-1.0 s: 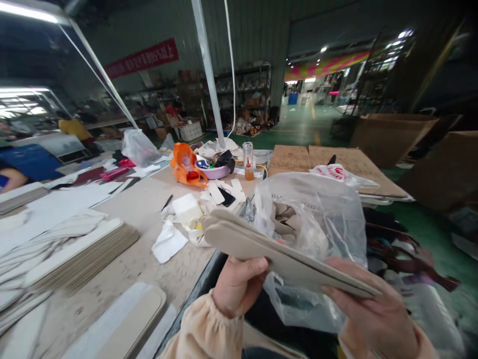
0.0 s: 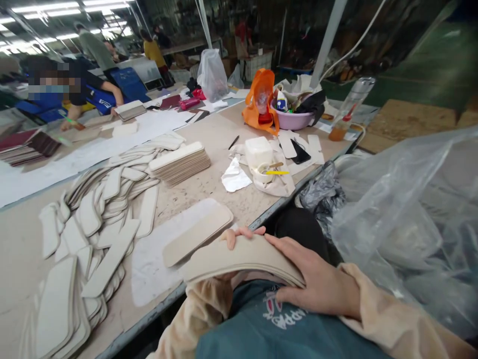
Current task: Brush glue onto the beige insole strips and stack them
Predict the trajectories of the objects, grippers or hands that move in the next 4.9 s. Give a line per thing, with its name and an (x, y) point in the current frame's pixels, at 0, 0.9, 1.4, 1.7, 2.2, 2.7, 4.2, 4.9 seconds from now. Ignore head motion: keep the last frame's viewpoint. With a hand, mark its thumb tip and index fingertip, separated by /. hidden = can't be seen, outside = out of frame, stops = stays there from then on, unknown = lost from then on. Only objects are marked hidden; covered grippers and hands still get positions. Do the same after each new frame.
bunch of beige insole strips: (243, 259) (265, 234) (261, 233) (258, 235) (253, 240) (253, 243) (244, 242) (192, 234)
right hand: (277, 293)/(266, 236) (291, 241)/(283, 236) (282, 250)/(280, 240) (278, 251)/(275, 244) (289, 257)/(268, 248) (278, 290)/(266, 263) (265, 258)/(262, 229) (212, 212)/(208, 204)

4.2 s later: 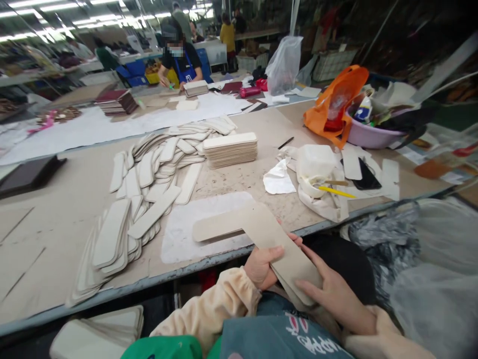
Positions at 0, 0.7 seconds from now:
bunch of beige insole strips: (280, 252) (226, 220)
left hand: (285, 249)/(282, 225) (203, 223)/(192, 213)
right hand: (300, 280)/(301, 247) (250, 207)/(247, 197)

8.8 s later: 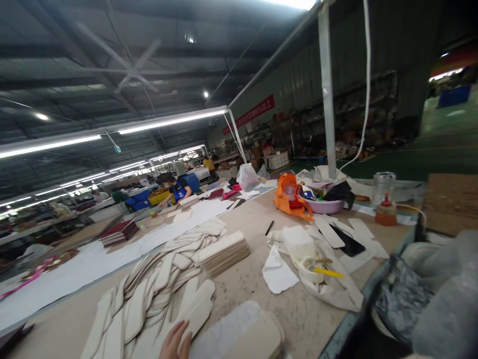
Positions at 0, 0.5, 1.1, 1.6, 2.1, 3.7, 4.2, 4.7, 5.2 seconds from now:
yellow-handled glue brush: (326, 272) (326, 272) (325, 265) (323, 262) (324, 262) (303, 306) outside outside (270, 322)

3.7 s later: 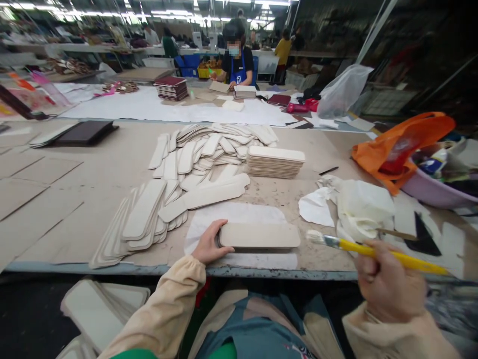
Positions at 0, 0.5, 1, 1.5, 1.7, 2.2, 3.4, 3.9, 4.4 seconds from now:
yellow-handled glue brush: (373, 252) (253, 230) (257, 228) (306, 234) (319, 237) (259, 236) (326, 244) (350, 251) (381, 260)
left hand: (231, 249)/(226, 222) (231, 250)/(226, 223) (231, 249)/(226, 224) (230, 247)/(226, 224) (230, 246)/(226, 224) (232, 249)/(226, 224) (230, 246)/(226, 224) (225, 237)/(220, 217) (202, 206)/(200, 195)
right hand: (375, 246)/(368, 246) (253, 224)/(253, 229) (256, 224)/(255, 228) (306, 229)/(305, 234) (319, 232)/(316, 236) (260, 232)/(259, 236) (325, 241)/(322, 244) unknown

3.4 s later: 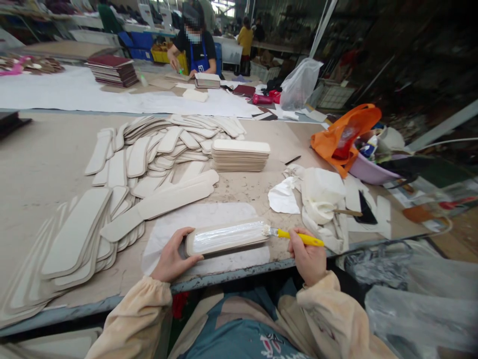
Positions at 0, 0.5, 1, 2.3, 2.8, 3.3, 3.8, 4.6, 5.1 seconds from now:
yellow-handled glue brush: (294, 235) (314, 239) (338, 244) (321, 245) (304, 254) (277, 222) (273, 222) (237, 236) (272, 227)
off-white insole strip: (176, 199) (176, 199) (182, 193) (226, 249) (247, 273) (232, 233) (230, 234) stops
left hand: (200, 254)/(193, 230) (192, 246)/(185, 224) (164, 213)/(160, 201) (198, 261)/(196, 266) (211, 283)/(213, 269) (196, 237)/(187, 227) (197, 236)/(189, 227) (200, 235)/(195, 230) (199, 235)/(195, 230)

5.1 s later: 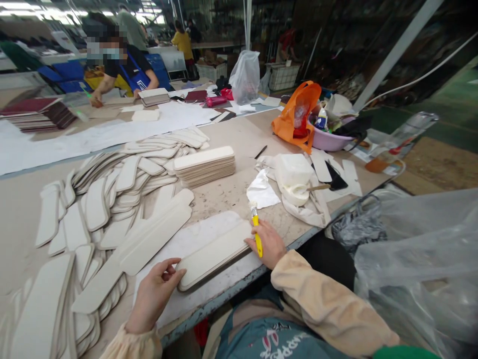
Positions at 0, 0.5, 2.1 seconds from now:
yellow-handled glue brush: (256, 229) (260, 225) (266, 205)
off-white insole strip: (217, 254) (217, 254) (243, 287)
left hand: (185, 267)/(180, 263) (182, 269)/(180, 259) (243, 355)/(247, 305)
right hand: (247, 242)/(250, 236) (249, 233)/(255, 228) (251, 217)/(262, 206)

